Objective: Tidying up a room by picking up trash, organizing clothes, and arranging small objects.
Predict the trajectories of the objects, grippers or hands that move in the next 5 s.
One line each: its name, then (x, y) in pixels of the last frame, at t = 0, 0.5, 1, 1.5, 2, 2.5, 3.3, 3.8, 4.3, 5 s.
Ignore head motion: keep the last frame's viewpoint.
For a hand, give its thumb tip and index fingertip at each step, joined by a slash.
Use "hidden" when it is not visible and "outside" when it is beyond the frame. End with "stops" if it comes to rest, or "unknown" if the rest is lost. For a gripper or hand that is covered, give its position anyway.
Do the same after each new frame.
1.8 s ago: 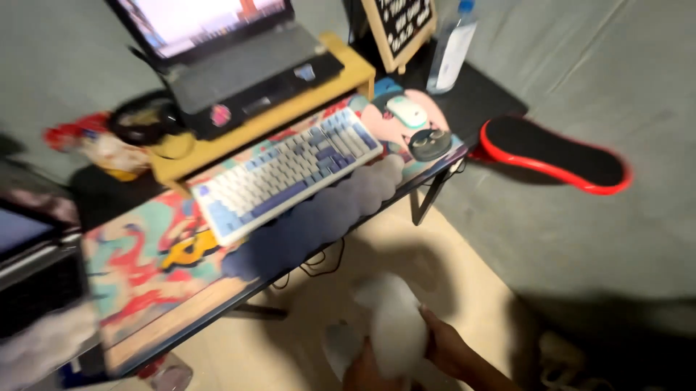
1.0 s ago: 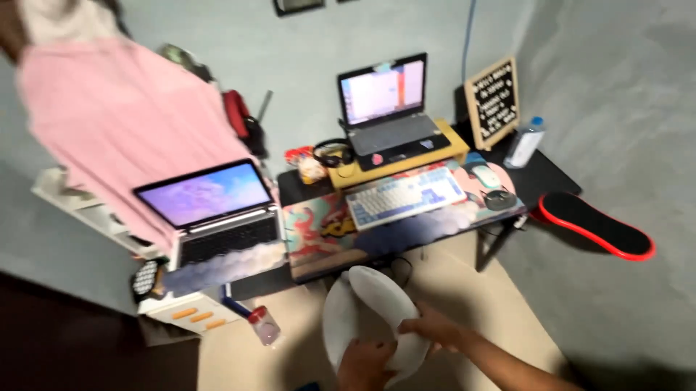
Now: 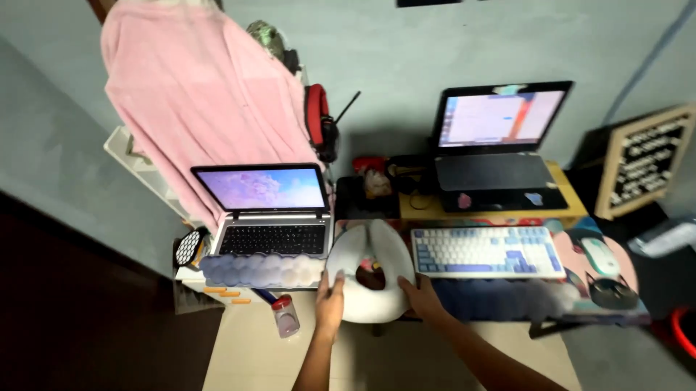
gray neck pillow: (370, 272) (368, 259) (373, 239) stops
left hand: (340, 277)/(325, 273) (327, 297)/(312, 285) outside outside outside outside outside unknown
right hand: (399, 280)/(414, 274) (388, 277)/(405, 260) outside outside outside outside outside unknown

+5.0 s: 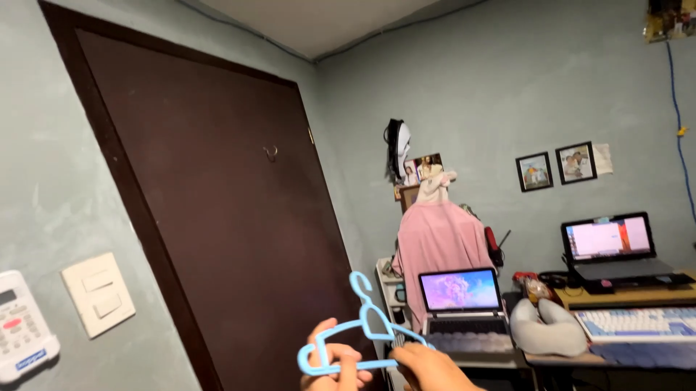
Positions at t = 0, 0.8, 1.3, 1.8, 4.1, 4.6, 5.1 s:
light blue clothes hanger: (372, 341) (290, 171) (276, 171) (278, 189) hidden hidden hidden
left hand: (348, 349)/(328, 321) (270, 221)/(229, 206) (253, 244)/(213, 231) (256, 294)/(217, 276) unknown
right hand: (403, 371)/(392, 357) (297, 184)/(289, 183) (282, 185)/(275, 183) (287, 227)/(284, 200) outside outside outside

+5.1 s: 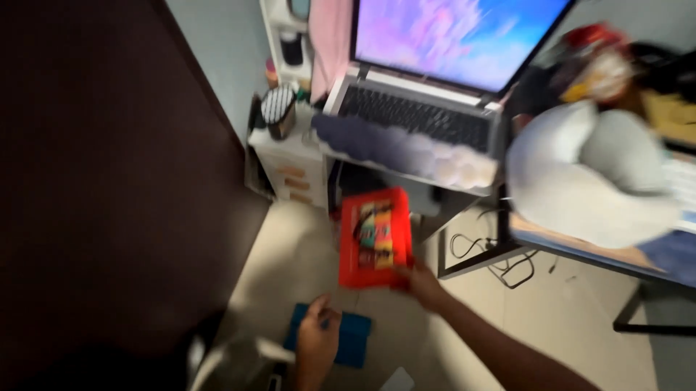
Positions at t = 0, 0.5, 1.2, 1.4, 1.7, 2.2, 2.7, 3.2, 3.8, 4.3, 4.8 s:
red box with colorful picture: (375, 239) (365, 182) (353, 168) stops
left hand: (335, 311)/(325, 296) (314, 252)/(300, 235) (301, 247)/(281, 229) (303, 253)/(282, 234) (295, 290)/(272, 262) outside outside outside outside unknown
right hand: (396, 265)/(398, 257) (376, 181)/(382, 176) (357, 163)/(363, 154) (353, 185)/(369, 160) (349, 228)/(375, 197) outside outside outside unknown

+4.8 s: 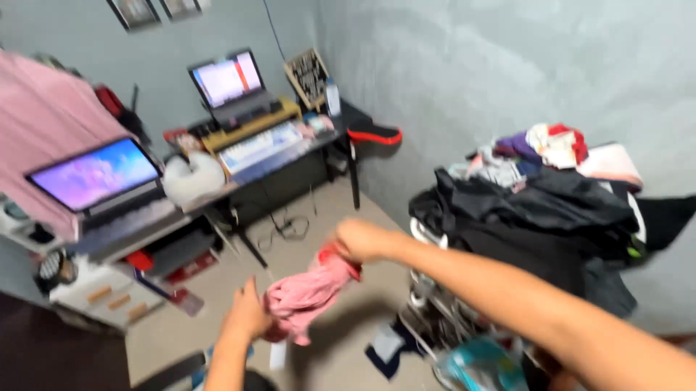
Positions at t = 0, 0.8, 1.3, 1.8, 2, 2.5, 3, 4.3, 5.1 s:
pink garment with red trim: (308, 293) (327, 265) (463, 150) (536, 167) (515, 163) (515, 163) hidden hidden hidden
small round shiny trinket: outside outside outside outside outside outside outside (214, 366) (225, 191)
left hand: (285, 321)/(255, 279) (310, 238)/(313, 229) (335, 234)/(317, 213) (445, 201)/(423, 158) (415, 206)/(392, 165) (209, 311)/(174, 284) outside (205, 377)/(199, 382) (209, 181)/(210, 180)
right hand: (332, 232)/(324, 228) (356, 264)/(347, 219) (497, 136)/(484, 113) (536, 207)/(534, 176) (516, 192)/(525, 156) (318, 263)/(308, 224) outside/(187, 373) (184, 365)/(173, 352) (220, 188)/(218, 174)

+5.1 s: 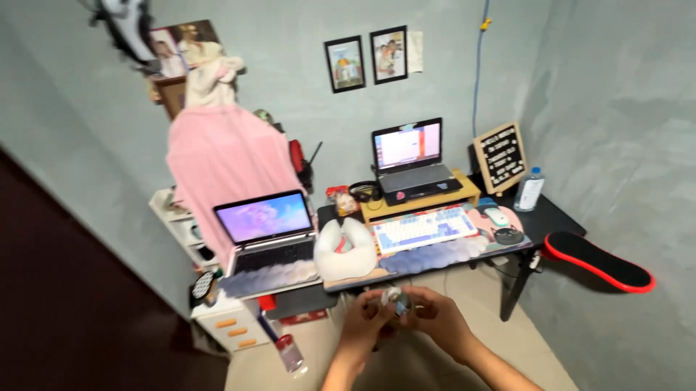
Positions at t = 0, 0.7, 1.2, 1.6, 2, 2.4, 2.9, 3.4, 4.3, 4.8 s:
small round shiny trinket: (396, 304) (412, 229) (462, 187) (461, 184) (456, 177) stops
left hand: (391, 304)/(387, 292) (399, 219)/(400, 220) (434, 184)/(432, 181) (427, 188)/(423, 185) (421, 185)/(416, 183) (415, 188)/(410, 187) (403, 199)/(398, 193) (360, 243)/(354, 234) outside outside
right hand: (404, 320)/(401, 291) (415, 236)/(419, 214) (460, 184)/(468, 173) (459, 182)/(466, 172) (453, 174)/(462, 165) (459, 177)/(468, 165) (459, 186)/(466, 176) (427, 234)/(432, 213) outside/(267, 381) outside

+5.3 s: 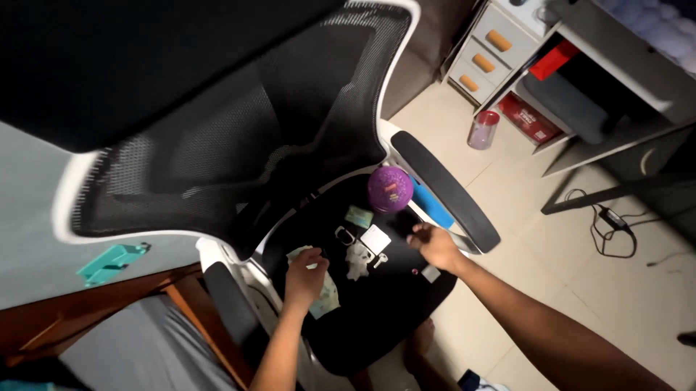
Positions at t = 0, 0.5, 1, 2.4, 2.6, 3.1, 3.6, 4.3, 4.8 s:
black power adapter with coiled cable: (339, 248) (339, 248) (327, 249) (669, 325) outside outside outside (576, 107) (567, 84)
left hand: (326, 257)/(320, 247) (325, 271)/(315, 253) (319, 286)/(306, 266) (534, 156)/(542, 169) (663, 159)/(695, 184) outside outside (536, 90)/(519, 98) (528, 83)/(520, 82)
right hand: (409, 239)/(416, 231) (362, 249)/(361, 245) (332, 273)/(350, 260) (610, 361)/(586, 310) outside outside outside (568, 128)/(561, 132) (568, 92)/(570, 91)

